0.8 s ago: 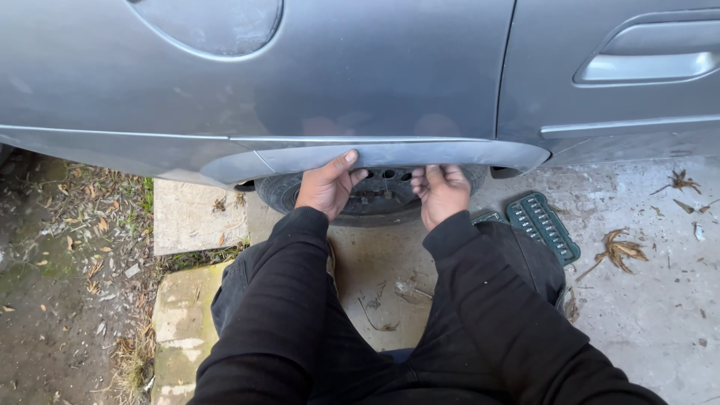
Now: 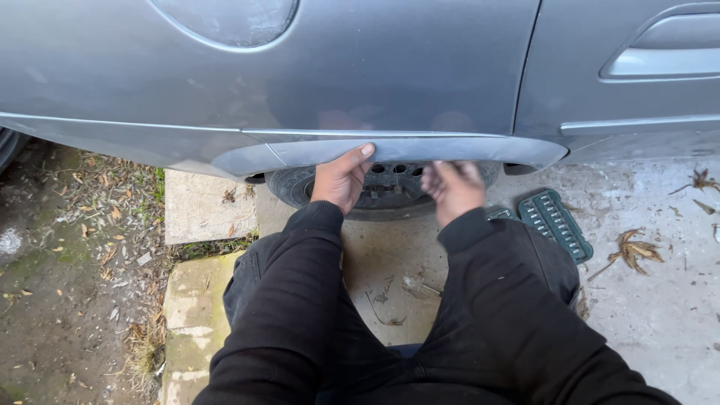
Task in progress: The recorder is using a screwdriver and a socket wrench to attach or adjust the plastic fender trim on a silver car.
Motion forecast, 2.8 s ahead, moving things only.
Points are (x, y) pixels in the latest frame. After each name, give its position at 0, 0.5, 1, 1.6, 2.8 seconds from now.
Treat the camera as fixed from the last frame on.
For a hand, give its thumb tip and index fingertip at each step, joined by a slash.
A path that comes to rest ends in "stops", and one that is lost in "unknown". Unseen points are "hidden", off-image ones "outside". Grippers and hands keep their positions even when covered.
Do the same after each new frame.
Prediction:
left hand: (366, 146)/(361, 132) (367, 146)/(364, 135) (367, 144)/(365, 134) (368, 143)/(370, 132) (318, 199)/(321, 198)
right hand: (435, 161)/(440, 155) (451, 152)/(458, 145) (443, 162)/(444, 161) (453, 154)/(452, 149) (425, 171)/(416, 160)

